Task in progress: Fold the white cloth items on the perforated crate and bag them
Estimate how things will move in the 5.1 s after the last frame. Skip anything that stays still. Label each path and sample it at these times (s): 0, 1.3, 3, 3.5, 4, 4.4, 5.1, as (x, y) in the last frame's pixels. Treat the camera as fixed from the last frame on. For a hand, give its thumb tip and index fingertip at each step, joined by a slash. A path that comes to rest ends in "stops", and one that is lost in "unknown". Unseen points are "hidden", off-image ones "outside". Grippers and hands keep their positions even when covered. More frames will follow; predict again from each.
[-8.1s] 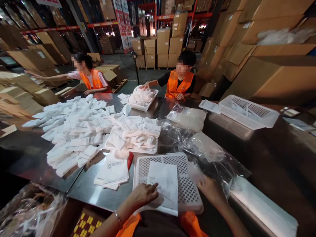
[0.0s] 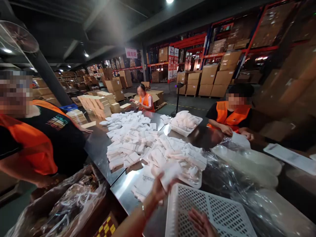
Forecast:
white cloth pouch: hidden (146, 185) (204, 212) (205, 219) stops
left hand: (168, 175)/(175, 173) (144, 191)/(149, 189) (189, 229)/(188, 213) unknown

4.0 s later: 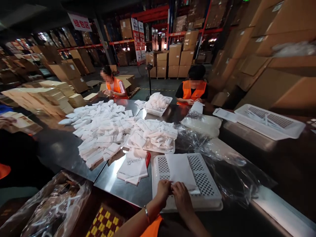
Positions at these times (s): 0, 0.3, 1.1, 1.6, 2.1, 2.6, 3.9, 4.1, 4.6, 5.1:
white cloth pouch: (181, 172) (181, 171) (180, 171) (179, 174) (179, 175) (180, 180) (179, 167) (180, 168) (179, 170) (183, 166)

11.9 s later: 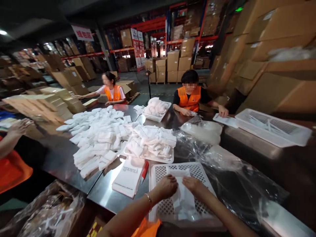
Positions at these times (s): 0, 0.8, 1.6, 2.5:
white cloth pouch: (183, 194) (180, 184) (181, 180) (182, 182)
left hand: (176, 186)/(176, 188) (167, 196)/(173, 189) (166, 176)/(168, 183) (165, 174)/(167, 175)

